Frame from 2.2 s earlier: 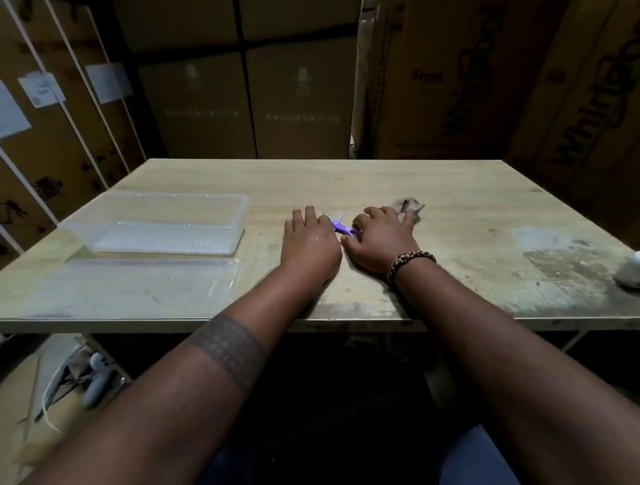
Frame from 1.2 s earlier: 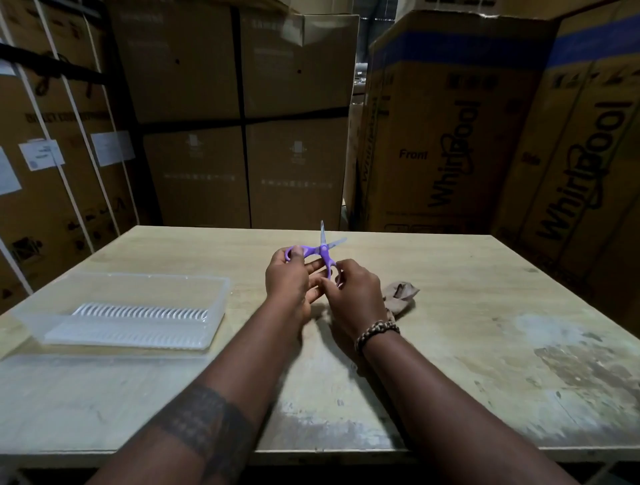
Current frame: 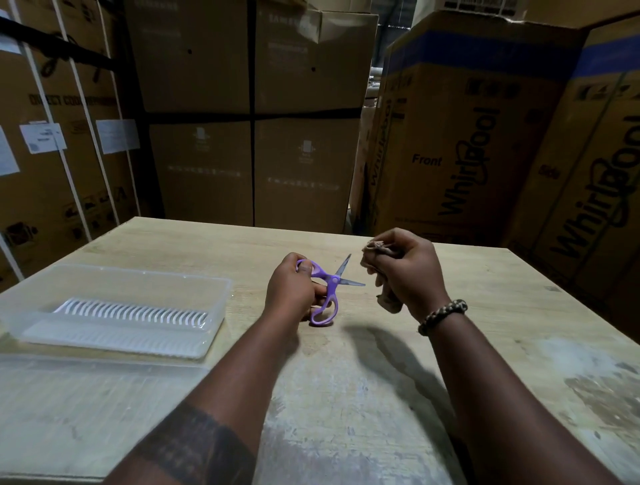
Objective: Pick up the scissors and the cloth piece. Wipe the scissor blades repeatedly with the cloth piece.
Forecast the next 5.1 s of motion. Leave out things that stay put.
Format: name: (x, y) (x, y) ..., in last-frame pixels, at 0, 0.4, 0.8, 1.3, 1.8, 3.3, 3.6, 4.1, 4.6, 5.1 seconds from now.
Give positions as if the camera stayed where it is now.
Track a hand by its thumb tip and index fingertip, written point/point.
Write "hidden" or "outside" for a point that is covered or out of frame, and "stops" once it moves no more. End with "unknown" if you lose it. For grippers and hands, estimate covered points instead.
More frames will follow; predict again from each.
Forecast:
purple-handled scissors: (330, 281) (331, 277) (323, 279) (327, 285) (324, 281) (332, 292) (328, 293) (332, 294) (335, 296) (329, 292)
small beige cloth piece: (386, 280) (378, 285) (378, 282) (376, 281) (370, 279) (366, 282) (344, 292) stops
left hand: (304, 261)/(315, 269) (300, 256)/(313, 266) (292, 251)/(304, 266) (305, 255)/(314, 273) (304, 253)/(311, 268) (314, 260)/(322, 275) (317, 261)/(320, 277) (320, 262)/(322, 276) (322, 265)/(326, 278) (314, 261)/(318, 276)
right hand: (374, 258)/(373, 253) (375, 281)/(369, 276) (373, 278)/(371, 274) (371, 277)/(367, 271) (375, 264)/(366, 269) (371, 279)/(362, 277) (334, 290)/(334, 286) (345, 291)/(344, 290) (364, 288)/(359, 286) (344, 288)/(342, 291)

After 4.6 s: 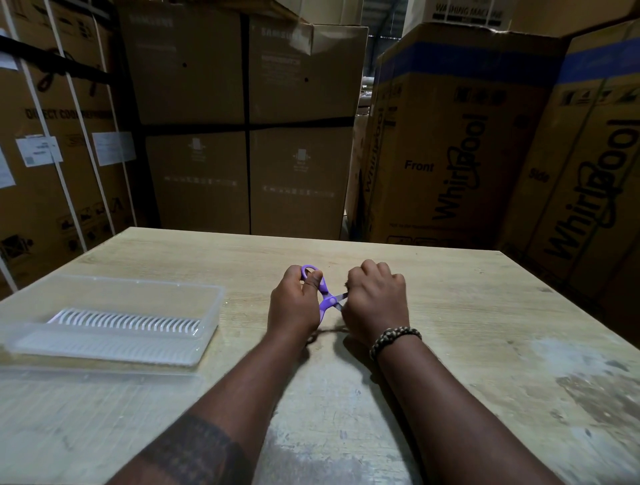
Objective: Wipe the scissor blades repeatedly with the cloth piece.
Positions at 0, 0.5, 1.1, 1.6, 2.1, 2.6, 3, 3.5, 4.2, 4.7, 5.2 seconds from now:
small beige cloth piece: (335, 298) (335, 297) (339, 297) (354, 287) (336, 293) (335, 297) (363, 281) (336, 300) (368, 284) (355, 299) (337, 303)
right hand: (357, 292)/(352, 290) (337, 292)/(334, 295) (332, 293)/(335, 293) (371, 286)/(359, 288) (348, 291)/(341, 295) (338, 294)/(333, 298) (370, 283)/(362, 278) (337, 298)/(334, 301) (378, 285)/(363, 282) (367, 296)/(353, 300) (330, 304)/(329, 302)

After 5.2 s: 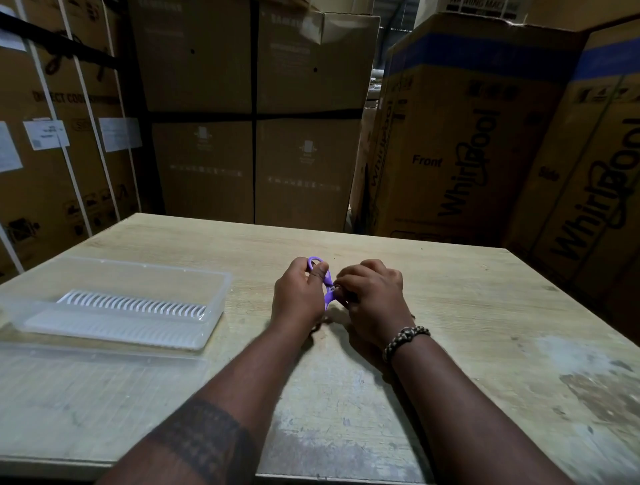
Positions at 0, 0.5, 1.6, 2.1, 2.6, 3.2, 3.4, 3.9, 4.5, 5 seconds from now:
purple-handled scissors: (329, 294) (328, 288) (320, 281) (320, 281) (315, 276) (318, 281) (320, 282) (317, 280) (322, 284) (325, 286)
small beige cloth piece: (342, 294) (375, 284) (329, 280) hidden hidden (326, 283) (327, 287) (360, 300) (402, 318) (371, 276)
left hand: (320, 260)/(322, 277) (314, 257)/(319, 273) (299, 253)/(306, 267) (300, 253)/(306, 267) (289, 252)/(300, 265) (299, 253)/(307, 267) (301, 253)/(308, 268) (295, 253)/(303, 267) (303, 254)/(310, 269) (307, 257)/(315, 269)
right hand: (335, 294)/(334, 293) (381, 280)/(370, 284) (333, 288)/(334, 295) (344, 292)/(338, 294) (361, 304)/(357, 308) (337, 291)/(332, 297) (337, 291)/(335, 301) (357, 300)/(352, 302) (345, 300)/(336, 300) (372, 273)/(367, 271)

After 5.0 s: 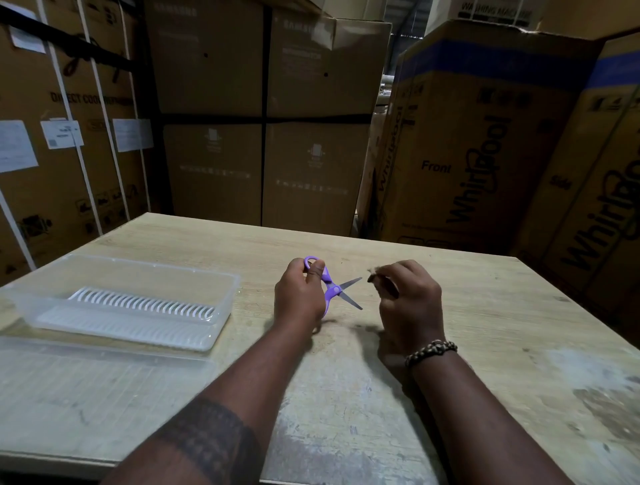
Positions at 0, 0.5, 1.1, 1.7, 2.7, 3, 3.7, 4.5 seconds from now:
purple-handled scissors: (333, 290) (336, 299) (339, 294) (342, 300) (335, 292) (328, 292) (328, 285) (330, 287)
small beige cloth piece: (380, 282) (351, 299) (394, 280) (364, 293) (388, 280) (337, 293) (404, 319) (408, 320)
left hand: (316, 261)/(323, 273) (328, 262)/(331, 279) (326, 262)/(331, 279) (330, 264)/(334, 283) (318, 259)/(327, 275) (313, 257)/(320, 269) (320, 257)/(325, 275) (320, 259)/(325, 275)
right hand: (381, 279)/(376, 276) (349, 293)/(349, 295) (402, 287)/(389, 280) (377, 288)/(370, 295) (392, 281)/(386, 282) (348, 289)/(348, 293) (352, 303)/(345, 307) (348, 305)/(345, 313)

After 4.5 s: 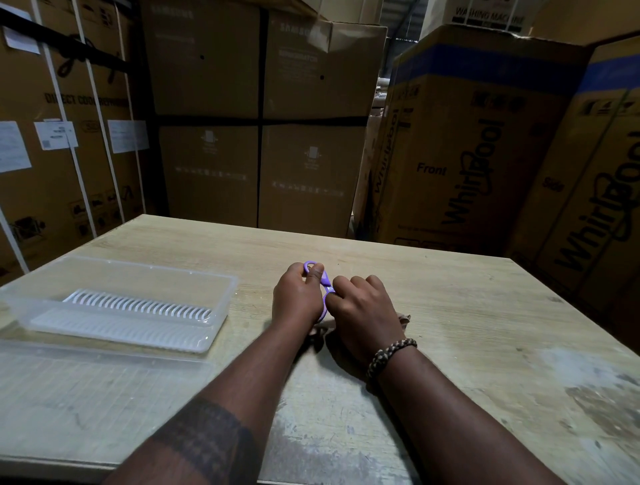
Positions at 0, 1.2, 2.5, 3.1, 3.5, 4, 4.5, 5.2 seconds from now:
purple-handled scissors: (327, 288) (329, 292) (338, 307) (341, 305) (339, 302) (336, 305) (340, 309) (342, 309)
small beige cloth piece: (404, 321) (400, 322) (352, 307) (352, 302) (386, 317) (348, 300) (352, 314) (365, 312)
left hand: (317, 260)/(321, 277) (313, 263)/(313, 279) (332, 271)/(334, 291) (336, 274)/(338, 293) (332, 272)/(336, 289) (330, 271)/(335, 290) (335, 274)/(337, 296) (338, 276)/(340, 296)
right hand: (345, 306)/(341, 314) (354, 337)/(347, 332) (351, 300)/(346, 304) (359, 300)/(354, 306) (407, 284)/(397, 292) (350, 294)/(343, 297) (355, 307)/(351, 314) (372, 319)/(367, 316)

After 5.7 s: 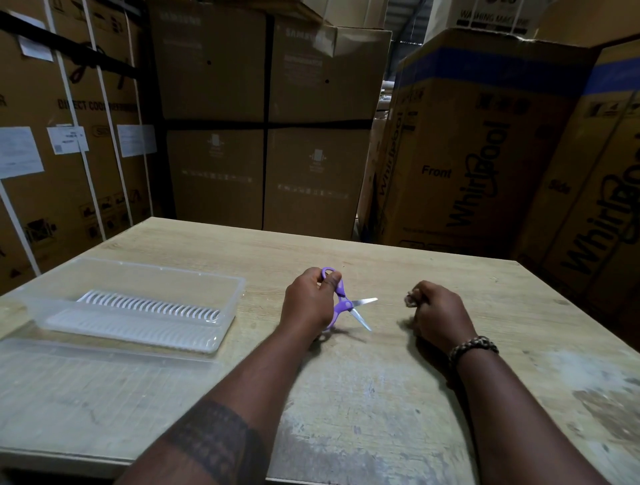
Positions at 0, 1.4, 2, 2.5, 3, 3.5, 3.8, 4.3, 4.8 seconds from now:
purple-handled scissors: (344, 305) (332, 291) (338, 296) (338, 297) (333, 290) (338, 295) stops
small beige cloth piece: (413, 298) (345, 291) (351, 283) (344, 285) (349, 290) (353, 294) (354, 293) (348, 298) (358, 296)
left hand: (335, 272)/(339, 290) (315, 262)/(319, 277) (324, 263)/(327, 278) (323, 264)/(324, 276) (323, 264)/(325, 279) (323, 265)/(327, 281) (324, 265)/(327, 282) stops
right hand: (420, 303)/(408, 305) (353, 293)/(353, 298) (361, 287)/(363, 289) (353, 289)/(350, 286) (346, 293)/(346, 300) (355, 292)/(352, 289) (354, 289)/(352, 290) (349, 295)/(348, 298) (359, 293)/(355, 297)

